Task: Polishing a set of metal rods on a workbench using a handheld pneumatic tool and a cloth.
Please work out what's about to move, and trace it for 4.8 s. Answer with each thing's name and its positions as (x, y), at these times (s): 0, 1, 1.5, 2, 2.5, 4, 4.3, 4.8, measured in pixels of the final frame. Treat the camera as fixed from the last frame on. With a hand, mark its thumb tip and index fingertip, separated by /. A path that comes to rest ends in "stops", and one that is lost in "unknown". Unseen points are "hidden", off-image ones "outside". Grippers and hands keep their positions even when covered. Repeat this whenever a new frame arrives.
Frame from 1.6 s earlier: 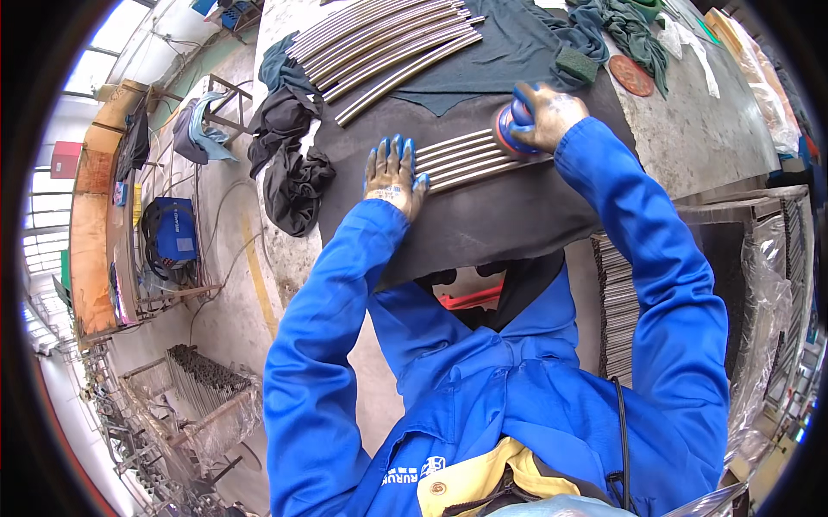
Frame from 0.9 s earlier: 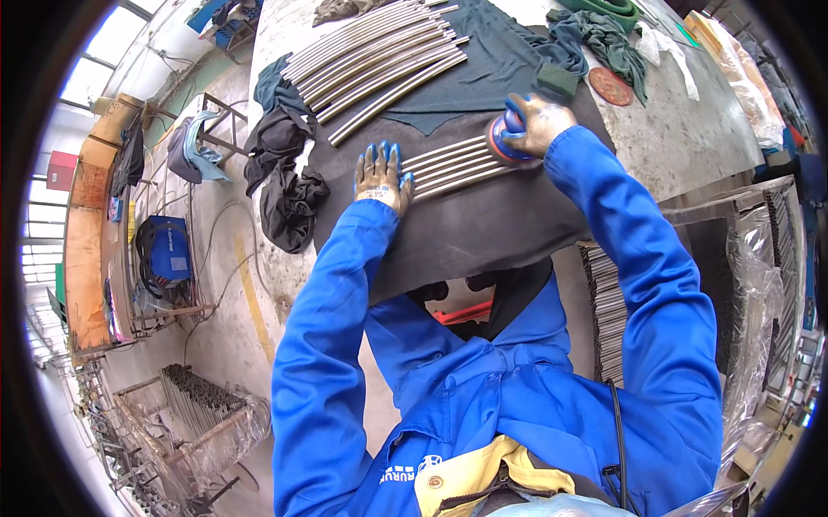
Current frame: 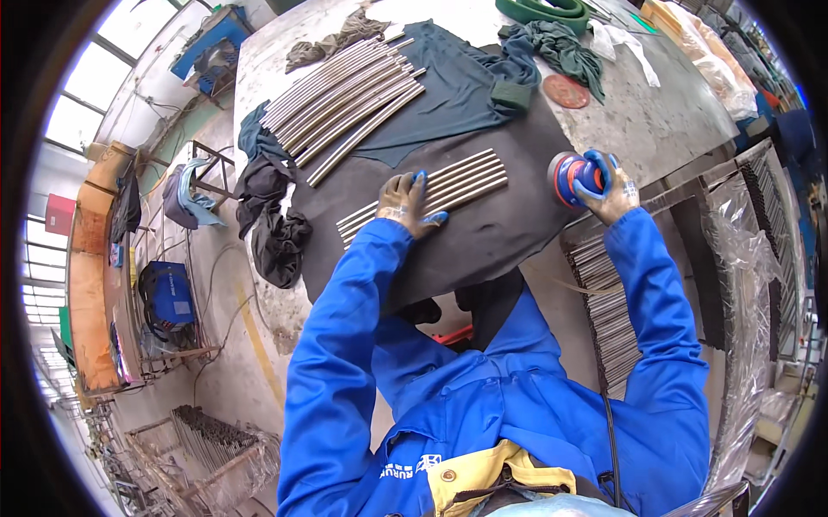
blue and orange pneumatic sander: (577, 180) (563, 168) (497, 163) (474, 167) (471, 181) (445, 181) (473, 171) (465, 184)
left hand: (443, 221)/(424, 177) (361, 225)/(347, 207) (360, 223)/(344, 204) (386, 217)/(368, 189) (389, 221)/(375, 190) (386, 213)/(372, 184) (389, 219)/(374, 190) unknown
right hand: (581, 192)/(589, 157) (567, 180)/(574, 141) (505, 168)/(502, 132) (470, 172)/(466, 138) (469, 185)/(463, 150) (451, 181)/(442, 145) (473, 173)/(466, 138) (469, 183)/(462, 148)

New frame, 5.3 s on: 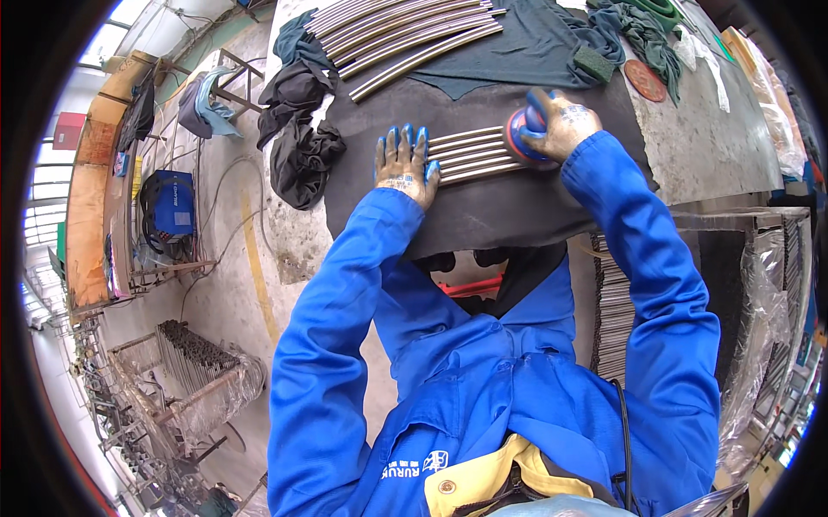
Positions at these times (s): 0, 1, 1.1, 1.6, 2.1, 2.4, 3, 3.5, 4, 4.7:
blue and orange pneumatic sander: (529, 134) (525, 137) (540, 134) (520, 149) (511, 132) (557, 129) (536, 129) (505, 116) (526, 118) (564, 131)
small bunch of steel rods: hidden hidden hidden (470, 158) (471, 152) (471, 148) (470, 150) (464, 142) (470, 140) (482, 151)
right hand: (531, 137)/(534, 100) (525, 141)/(526, 101) (538, 137)/(540, 99) (524, 152)/(522, 112) (514, 134)/(514, 95) (554, 125)/(559, 89) (533, 126)/(536, 89) (511, 124)/(510, 86) (527, 116)/(527, 81) (561, 127)/(567, 92)

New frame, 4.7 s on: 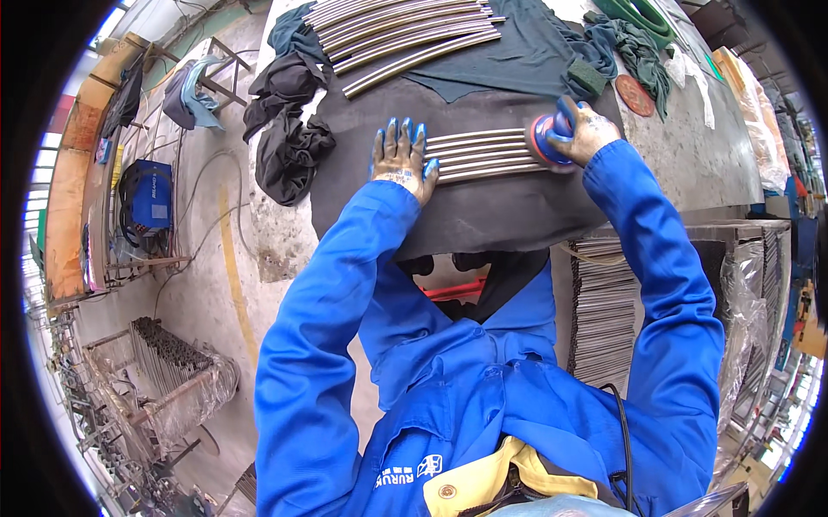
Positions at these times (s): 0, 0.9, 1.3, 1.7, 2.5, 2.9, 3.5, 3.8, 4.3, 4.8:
blue and orange pneumatic sander: (554, 140) (550, 127) (548, 121) (538, 116) (516, 126) (513, 125) (502, 125) (507, 135) (500, 118) (599, 159)
small bunch of steel rods: (471, 155) (461, 148) (473, 146) (469, 147) (461, 150) (461, 147) (461, 143) (460, 147) (460, 141) (480, 146)
left hand: (432, 165)/(418, 126) (424, 150)/(409, 113) (425, 150)/(410, 112) unknown

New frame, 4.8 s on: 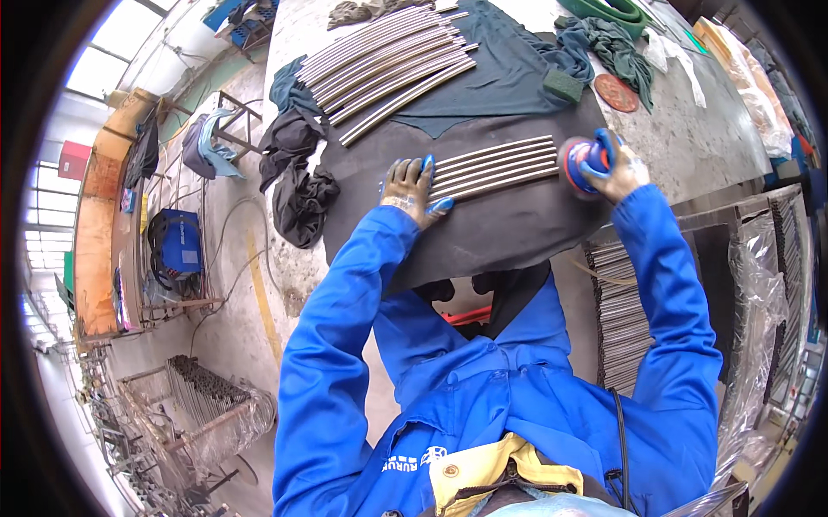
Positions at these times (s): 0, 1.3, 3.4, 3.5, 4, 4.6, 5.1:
blue and orange pneumatic sander: (586, 167) (592, 164) (452, 160) (452, 159) (459, 162) (460, 170) (470, 163)
left hand: (445, 202)/(429, 157) (394, 194)/(370, 171) (415, 164)/(398, 139) (415, 165)/(398, 140) (418, 169)/(403, 144) (421, 179)/(406, 152) (422, 181)/(410, 152)
right hand: (587, 172)/(594, 136) (596, 179)/(604, 137) (452, 161)/(453, 126) (452, 162)/(454, 127) (460, 163)/(462, 127) (463, 172)/(462, 134) (476, 166)/(473, 128)

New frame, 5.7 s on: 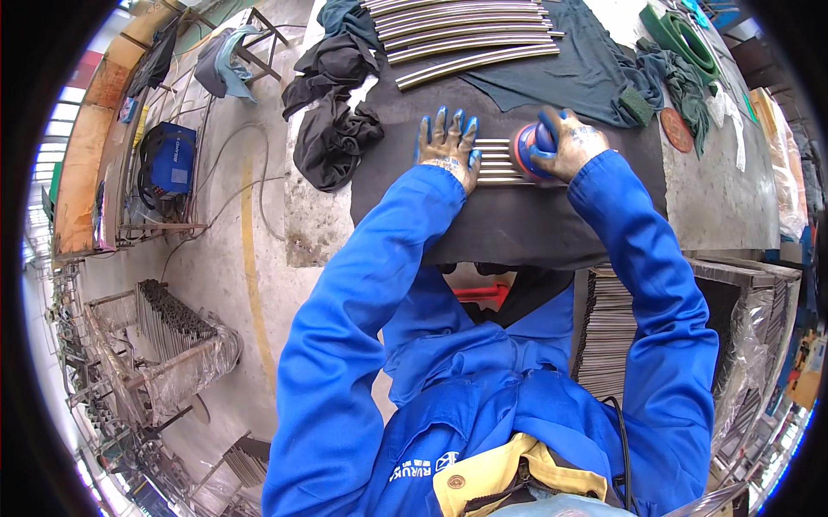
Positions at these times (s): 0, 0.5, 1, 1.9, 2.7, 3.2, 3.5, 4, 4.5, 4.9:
blue and orange pneumatic sander: (536, 151) (535, 161) (529, 163) (529, 159) (543, 152) (534, 144) (536, 129) (530, 145) (542, 143) (548, 136)
right hand: (538, 160)/(542, 120) (539, 164)/(542, 122) (539, 167)/(543, 126) (533, 157)/(541, 120) (541, 156)/(550, 121) (531, 152)/(541, 117) (533, 141)/(543, 106) (526, 143)/(535, 106) (543, 141)/(552, 109) (545, 141)/(551, 104)

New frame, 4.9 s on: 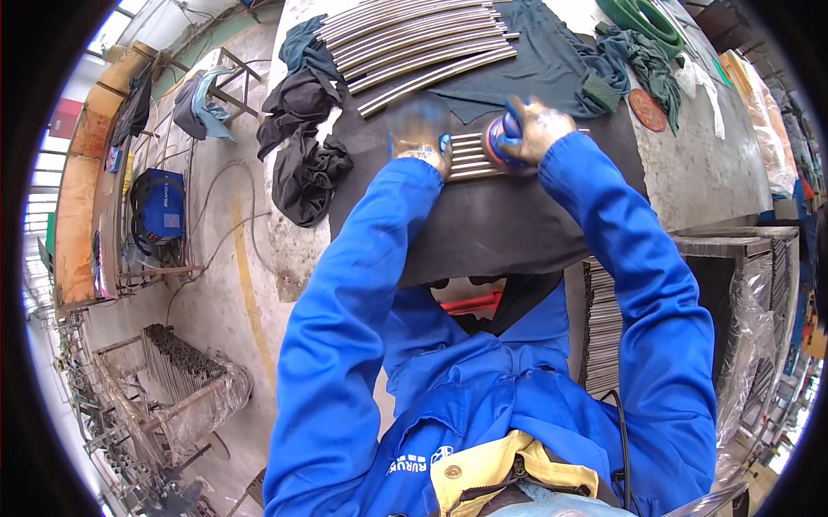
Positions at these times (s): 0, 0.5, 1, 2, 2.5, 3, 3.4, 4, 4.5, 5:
blue and orange pneumatic sander: (508, 142) (559, 154) (532, 146) (616, 139) (629, 140) stops
small bunch of steel rods: (493, 154) (493, 170) (481, 161) (499, 159) (504, 160) (495, 163) (534, 125) (484, 173) (476, 185) (466, 181)
left hand: (445, 145)/(431, 113) (451, 175)/(441, 137) (442, 159)/(430, 127) (458, 172)/(445, 137) (533, 177)/(538, 139) (531, 161)/(531, 146) (525, 150)/(528, 127) (437, 210)/(443, 203) (424, 232)/(410, 177) (425, 204)/(406, 150)
right hand: (511, 146)/(513, 107) (557, 157)/(565, 121) (531, 144)/(538, 111) (616, 137)/(628, 109) (609, 159)/(599, 144) (601, 209)/(607, 195) (595, 195)/(607, 180) (522, 184)/(507, 170) (526, 216)/(513, 170) (509, 169)/(505, 124)

